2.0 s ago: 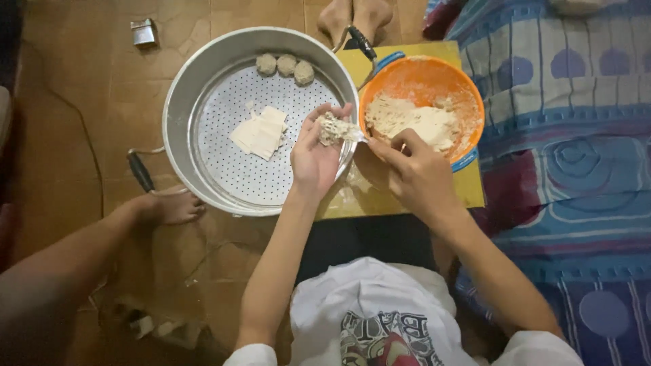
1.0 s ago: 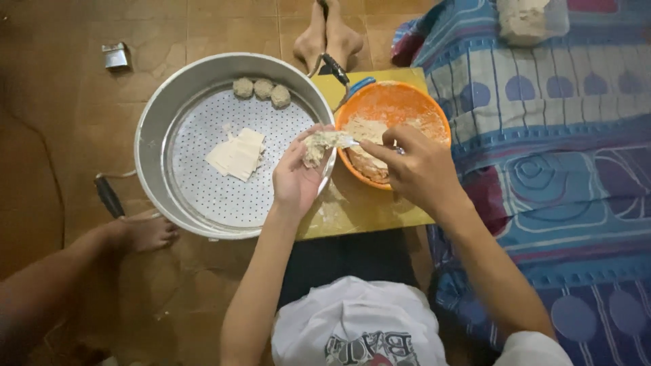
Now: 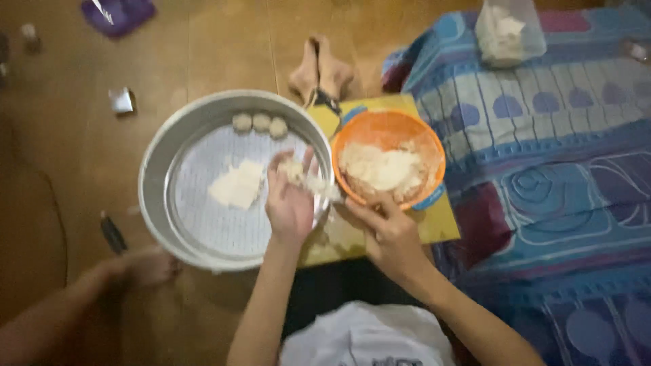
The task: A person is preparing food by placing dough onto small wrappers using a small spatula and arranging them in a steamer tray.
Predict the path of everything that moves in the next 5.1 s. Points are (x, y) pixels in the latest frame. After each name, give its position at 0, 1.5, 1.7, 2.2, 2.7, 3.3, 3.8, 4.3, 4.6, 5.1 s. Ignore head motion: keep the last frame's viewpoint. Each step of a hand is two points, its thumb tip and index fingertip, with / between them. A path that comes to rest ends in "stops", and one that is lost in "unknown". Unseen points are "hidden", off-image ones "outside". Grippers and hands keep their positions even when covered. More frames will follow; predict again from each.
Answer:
dough-coated metal fork: (332, 193) (322, 197) (326, 197) (325, 197) (331, 197) (382, 153) (373, 155) (374, 155) (374, 154) (367, 146)
beige dough ball: (293, 172) (289, 169) (287, 171) (290, 177) (291, 180) (298, 184) (302, 184) stops
left hand: (280, 169)/(280, 155) (279, 167)/(278, 153) (277, 168)/(275, 155) (263, 172)/(283, 157) (272, 169)/(287, 162) (286, 169)/(298, 167) (291, 171)/(302, 167) (289, 170)/(305, 166) stops
right hand: (364, 219)/(343, 204) (347, 219)/(330, 206) (355, 223)/(337, 209) (358, 219)/(337, 206) (367, 218)/(342, 205) (395, 144)/(388, 148) (387, 153)/(387, 154) (384, 155)/(384, 155) (387, 156)/(386, 155) (391, 155)/(383, 146)

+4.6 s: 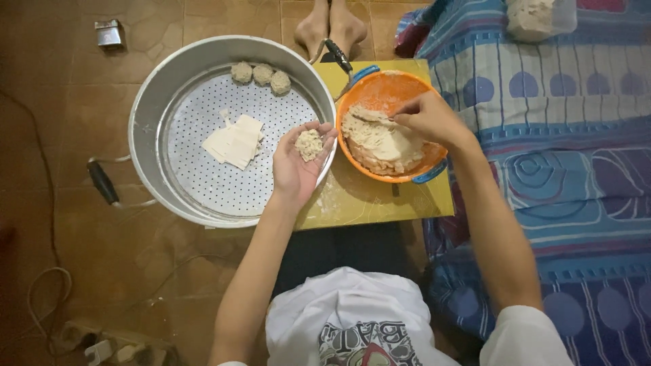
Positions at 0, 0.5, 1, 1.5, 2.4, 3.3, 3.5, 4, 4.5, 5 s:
dough-coated metal fork: (382, 118) (380, 106) (335, 149) (356, 148) (347, 149) (335, 157) (341, 149) (345, 147) (339, 152) (333, 151)
beige dough ball: (309, 144) (309, 143) (312, 142) (307, 138) (312, 140) (305, 137) (305, 129) (301, 140) stops
left hand: (294, 129)/(313, 123) (293, 129)/(312, 121) (299, 128)/(317, 117) (296, 128)/(306, 115) (300, 130)/(314, 114) (293, 128)/(299, 110) (296, 131)/(299, 106) (280, 125)/(298, 119) (285, 127)/(300, 119) (290, 126)/(306, 117)
right hand: (396, 121)/(394, 120) (405, 118)/(397, 107) (368, 170)/(345, 156) (393, 171)/(371, 156) (383, 166)/(359, 155) (376, 180)/(350, 166) (383, 173)/(355, 154) (382, 162)/(360, 151) (378, 176)/(354, 162) (370, 175)/(345, 161)

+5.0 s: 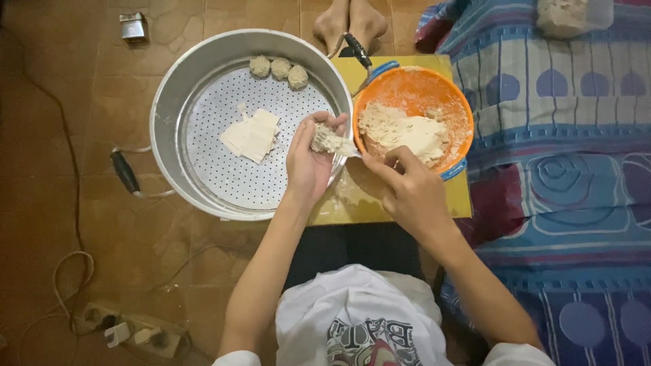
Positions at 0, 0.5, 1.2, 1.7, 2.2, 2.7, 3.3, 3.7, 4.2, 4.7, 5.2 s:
dough-coated metal fork: (350, 149) (356, 152) (361, 145) (365, 139) (365, 134) (352, 152) (364, 144) (353, 156) (349, 164) (357, 156) (370, 146)
left hand: (307, 122)/(323, 114) (308, 122)/(324, 114) (305, 123)/(322, 115) (304, 121)/(322, 114) (306, 123)/(323, 114) (292, 121)/(315, 112) (306, 123)/(316, 107) (305, 125)/(309, 109) (301, 125)/(306, 107) (309, 126)/(316, 103) (303, 125)/(318, 113)
right hand: (387, 176)/(362, 160) (397, 176)/(372, 164) (402, 168)/(375, 151) (405, 162)/(379, 145) (396, 155)/(378, 142) (393, 178)/(369, 162) (402, 168)/(376, 150) (392, 181)/(365, 166) (384, 184)/(362, 173) (396, 183)/(371, 166) (409, 174)/(386, 157)

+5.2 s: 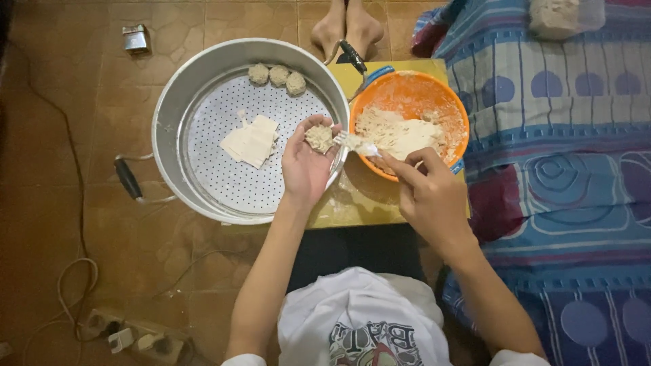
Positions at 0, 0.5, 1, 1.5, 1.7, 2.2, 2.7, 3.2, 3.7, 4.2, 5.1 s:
dough-coated metal fork: (367, 148) (354, 149) (354, 147) (392, 139) (409, 118) (405, 116) (401, 119) (401, 116) (355, 144) (360, 152) (376, 147)
beige dough ball: (319, 138) (319, 141) (317, 142) (316, 143) (320, 143) (321, 144) (323, 145) (323, 143) (325, 143) (322, 141) (334, 151)
left hand: (301, 129)/(316, 117) (299, 128)/(320, 122) (298, 129)/(318, 123) (298, 128)/(318, 125) (306, 128)/(322, 121) (310, 131)/(322, 123) (312, 132)/(324, 126) (306, 129)/(323, 123) (308, 129)/(328, 114) (311, 129)/(318, 116) (326, 136)/(332, 118)
right hand: (406, 176)/(383, 159) (394, 182)/(369, 166) (397, 189)/(369, 164) (420, 157)/(400, 149) (434, 125)/(425, 124) (418, 112)/(416, 118) (415, 119)/(411, 118) (425, 125)/(416, 120) (387, 164)/(370, 152) (394, 179)/(375, 162) (424, 158)/(395, 152)

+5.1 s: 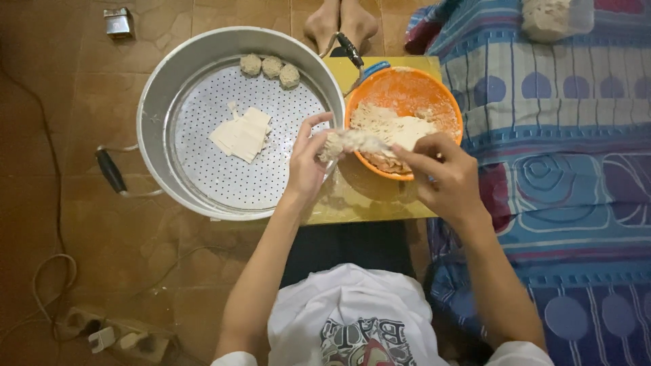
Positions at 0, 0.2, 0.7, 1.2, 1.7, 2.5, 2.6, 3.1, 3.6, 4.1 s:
dough-coated metal fork: (373, 143) (371, 150) (369, 153) (378, 144) (374, 142) (378, 138) (364, 157) (366, 143) (346, 149) (402, 108)
beige dough ball: (330, 147) (331, 154) (333, 156) (334, 155) (332, 155) (327, 148) (321, 141) (316, 137) (311, 139) (311, 140)
left hand: (322, 132)/(328, 113) (329, 138)/(335, 122) (330, 138)/(344, 127) (326, 130)/(349, 132) (308, 124)/(345, 141) (293, 121)/(337, 133) (288, 121)/(328, 122) (293, 121)/(316, 112) (286, 120)/(316, 120) (295, 122)/(317, 119)
right hand: (421, 154)/(393, 148) (418, 153)/(391, 153) (418, 155)/(392, 157) (425, 149)/(399, 149) (425, 145)/(395, 145) (426, 148)/(396, 143) (409, 165)/(384, 163) (402, 159)/(382, 149) (384, 171)/(362, 160) (433, 131)/(420, 123)

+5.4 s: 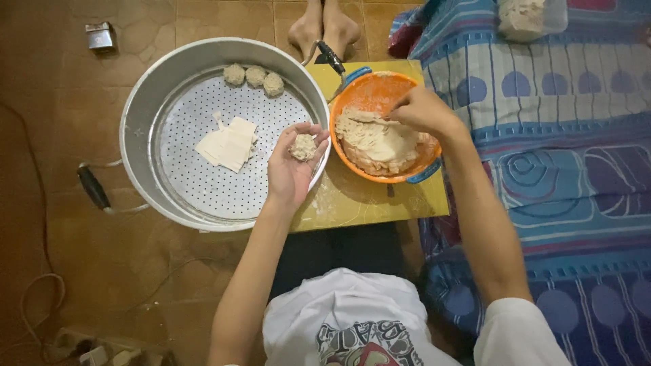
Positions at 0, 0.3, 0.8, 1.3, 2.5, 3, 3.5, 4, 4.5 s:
dough-coated metal fork: (378, 119) (376, 119) (381, 104) (333, 150) (345, 155) (333, 158) (332, 157) (375, 131) (387, 121)
left hand: (290, 133)/(303, 126) (288, 132)/(303, 124) (283, 129)/(301, 121) (289, 130)/(303, 122) (282, 132)/(301, 124) (291, 132)/(304, 125) (294, 132)/(306, 125) (289, 132)/(298, 124) (301, 143)/(297, 127)
right hand: (395, 117)/(393, 118) (394, 118)/(391, 119) (406, 112)/(399, 114) (364, 164)/(347, 154) (377, 171)/(360, 164) (370, 180)/(349, 167) (371, 181)/(347, 167) (404, 157)/(383, 143) (403, 115)/(394, 114)

